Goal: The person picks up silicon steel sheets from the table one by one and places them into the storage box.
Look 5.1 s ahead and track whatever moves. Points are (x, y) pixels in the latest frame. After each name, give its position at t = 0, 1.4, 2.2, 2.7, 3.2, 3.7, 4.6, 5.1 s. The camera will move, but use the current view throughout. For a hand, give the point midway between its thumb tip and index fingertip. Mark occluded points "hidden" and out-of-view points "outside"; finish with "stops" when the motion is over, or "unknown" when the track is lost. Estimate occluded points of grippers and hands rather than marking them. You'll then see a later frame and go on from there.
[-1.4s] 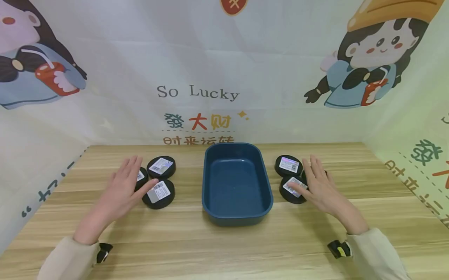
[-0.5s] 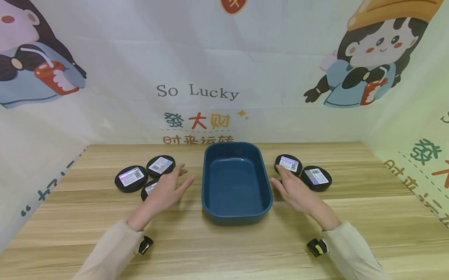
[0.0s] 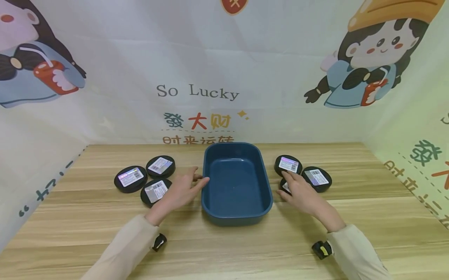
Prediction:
black round disc with white label: (288, 188) (290, 188) (288, 189) (288, 189) (290, 185) (282, 168) (248, 155) (237, 152)
right hand: (272, 178) (276, 185) (277, 185) (277, 185) (279, 180) (272, 165) (238, 153) (227, 151)

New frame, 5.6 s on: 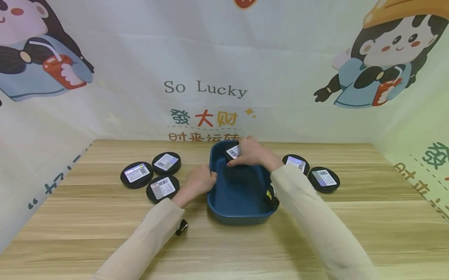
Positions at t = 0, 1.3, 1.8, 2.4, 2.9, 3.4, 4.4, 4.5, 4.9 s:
black round disc with white label: (237, 153) (233, 164) (234, 165) stops
right hand: (226, 153) (225, 163) (227, 164) (228, 166) (228, 166) (229, 164) (245, 146) (249, 146) (265, 150)

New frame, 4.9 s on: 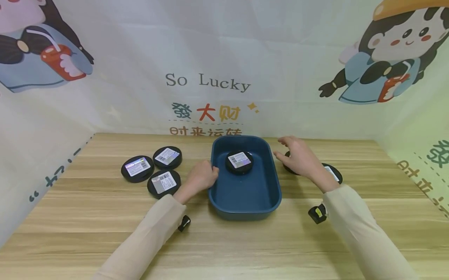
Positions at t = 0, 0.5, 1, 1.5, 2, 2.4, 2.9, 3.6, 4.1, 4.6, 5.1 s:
black round disc with white label: (331, 174) (331, 174) (331, 174) (319, 175) (319, 175) (319, 175) (320, 175) (323, 175) (316, 168) (301, 161) (287, 157)
right hand: (268, 146) (286, 155) (299, 161) (302, 167) (306, 170) (306, 169) (308, 173) (311, 175) (304, 166) (292, 158) (280, 153)

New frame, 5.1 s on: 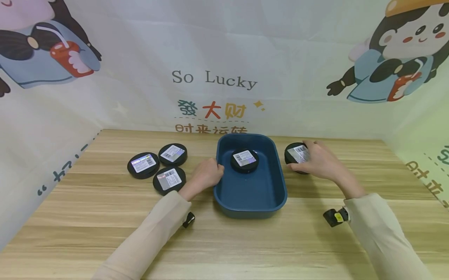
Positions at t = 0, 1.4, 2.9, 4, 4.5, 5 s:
black round disc with white label: (299, 155) (263, 146) (245, 146) (243, 155) stops
right hand: (286, 152) (253, 145) (236, 147) (235, 154) stops

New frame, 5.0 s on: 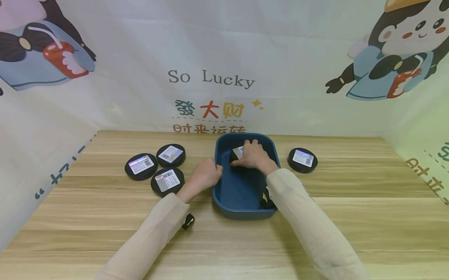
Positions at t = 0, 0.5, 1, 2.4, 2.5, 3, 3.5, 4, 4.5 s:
right hand: (233, 152) (232, 151) (231, 145) (265, 132) (269, 132) (283, 138) (291, 144) (291, 150) (286, 155)

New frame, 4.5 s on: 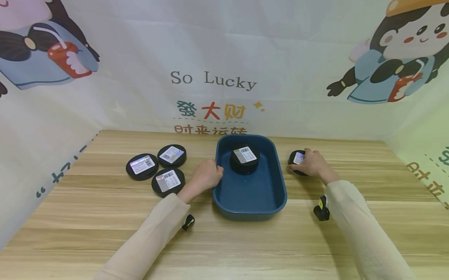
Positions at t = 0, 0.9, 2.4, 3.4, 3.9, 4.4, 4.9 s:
black round disc with white label: (300, 161) (301, 160) (307, 157) (288, 143) (270, 141) (257, 142) (249, 143)
right hand: (287, 157) (288, 160) (296, 157) (277, 145) (260, 144) (248, 146) (240, 147)

